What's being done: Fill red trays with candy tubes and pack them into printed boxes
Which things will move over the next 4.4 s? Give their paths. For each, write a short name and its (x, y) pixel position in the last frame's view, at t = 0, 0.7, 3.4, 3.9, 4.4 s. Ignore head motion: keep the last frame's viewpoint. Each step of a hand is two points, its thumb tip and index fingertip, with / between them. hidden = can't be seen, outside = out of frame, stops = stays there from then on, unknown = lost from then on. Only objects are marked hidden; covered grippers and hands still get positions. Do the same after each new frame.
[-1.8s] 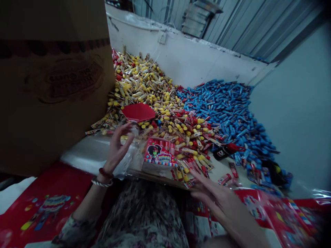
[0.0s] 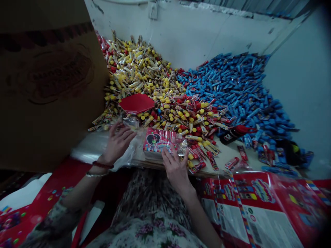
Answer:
printed red candy box in clear wrapper: (160, 145) (161, 143) outside hidden hidden
left hand: (130, 138)/(140, 135) (135, 140)/(132, 128) unknown
right hand: (165, 162)/(160, 151) (175, 167)/(173, 158) unknown

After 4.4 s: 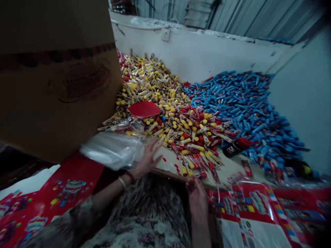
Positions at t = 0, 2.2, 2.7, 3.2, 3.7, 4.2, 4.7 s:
stack of red and white cardboard tray blanks: hidden (160, 136) (159, 143) (158, 147) (159, 150) (155, 150) (155, 159)
left hand: (161, 155)/(162, 143) (144, 142)/(141, 141) (147, 144)/(144, 140) (145, 145)/(142, 144) (139, 144)/(136, 137) (138, 148)/(142, 142) (141, 174)/(147, 171)
right hand: (197, 178)/(193, 176) (194, 135)/(182, 132) (172, 147)/(175, 142) (171, 154)/(171, 153) (174, 164)/(170, 163) (172, 165)/(169, 161) (168, 179)/(164, 172)

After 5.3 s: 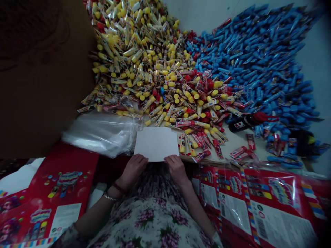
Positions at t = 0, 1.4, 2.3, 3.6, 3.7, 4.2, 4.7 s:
stack of red and white cardboard tray blanks: (157, 144) (155, 145) (155, 123) (160, 143) (158, 145) (154, 148) (152, 143)
left hand: (146, 162)/(148, 162) (151, 152)/(151, 151) (148, 139)/(144, 138) (143, 163)/(148, 160) (143, 166)/(148, 162) (138, 176)/(145, 170) (140, 164)/(141, 167)
right hand: (167, 160)/(163, 160) (163, 159)/(161, 159) (164, 137)/(164, 135) (169, 152)/(171, 148) (166, 152)/(167, 149) (157, 173)/(156, 168) (154, 163)/(153, 164)

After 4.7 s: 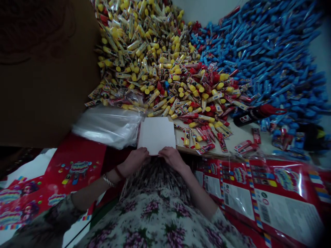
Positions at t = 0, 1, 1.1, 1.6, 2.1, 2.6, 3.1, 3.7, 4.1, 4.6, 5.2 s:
stack of red and white cardboard tray blanks: (157, 136) (154, 138) (152, 133) (159, 121) (156, 124) (169, 133) (160, 137) stops
right hand: (159, 155)/(158, 155) (162, 156)/(163, 151) (168, 155)/(174, 148) (170, 137)/(171, 133) (187, 140)/(175, 129) (178, 141)/(181, 142) (173, 153)/(173, 147) (169, 150)/(165, 150) (170, 149)/(164, 146) (164, 152)/(163, 153) (165, 151)/(163, 150)

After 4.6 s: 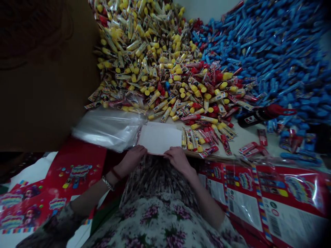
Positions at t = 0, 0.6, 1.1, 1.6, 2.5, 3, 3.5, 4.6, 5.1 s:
stack of red and white cardboard tray blanks: (160, 139) (159, 138) (160, 142) (161, 142) (161, 144) (162, 146) (162, 137) (162, 140) (159, 136)
left hand: (142, 153)/(146, 154) (146, 158)/(141, 163) (154, 154)/(153, 151) (152, 152)/(150, 153) (151, 154)/(150, 155) (162, 158)/(160, 155) unknown
right hand: (165, 155)/(163, 156) (165, 154)/(164, 152) (167, 158)/(165, 156) (181, 159)/(183, 157) (172, 153)/(174, 151) (173, 153)/(175, 150) (177, 156)/(175, 147) (178, 154)/(176, 154) (166, 155)/(159, 152)

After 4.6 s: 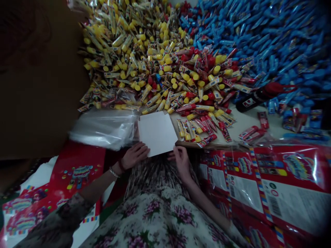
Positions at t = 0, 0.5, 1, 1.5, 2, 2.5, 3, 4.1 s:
stack of red and white cardboard tray blanks: (157, 134) (154, 130) (154, 127) (152, 127) (153, 130) (153, 128) (155, 134) (159, 118)
left hand: (148, 156)/(149, 150) (146, 157)/(146, 152) (146, 148)/(150, 143) (139, 146)/(148, 142) (143, 153)/(148, 151) (144, 144)/(146, 144) (148, 146)/(145, 146) (158, 135)/(151, 127)
right hand: (174, 146)/(173, 146) (163, 149)/(156, 147) (167, 141)/(159, 136) (161, 139)/(155, 136) (158, 148)/(156, 148) (157, 142)/(155, 142) (159, 148)/(157, 149) (173, 126)/(175, 127)

